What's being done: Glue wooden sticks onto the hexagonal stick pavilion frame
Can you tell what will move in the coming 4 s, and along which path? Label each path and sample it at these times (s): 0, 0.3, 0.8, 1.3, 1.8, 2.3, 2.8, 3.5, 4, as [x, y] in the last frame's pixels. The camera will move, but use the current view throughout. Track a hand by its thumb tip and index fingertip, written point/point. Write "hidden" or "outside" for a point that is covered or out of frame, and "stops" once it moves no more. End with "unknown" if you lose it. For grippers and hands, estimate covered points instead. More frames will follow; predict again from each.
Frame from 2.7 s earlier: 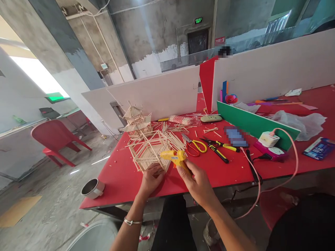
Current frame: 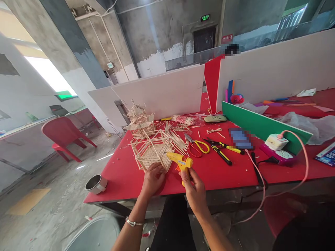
yellow hot glue gun: [181, 162] [178, 166] [169, 177] [167, 183] [175, 175] [175, 179] [182, 168] [179, 171] [168, 183]
right hand: [183, 172]/[180, 169] [180, 178]/[178, 174] [171, 187]/[172, 175] [173, 193]/[172, 181] [177, 188]/[177, 178] [179, 190]/[179, 178] [185, 178]/[186, 173] [183, 182]/[183, 175] [175, 193]/[173, 180]

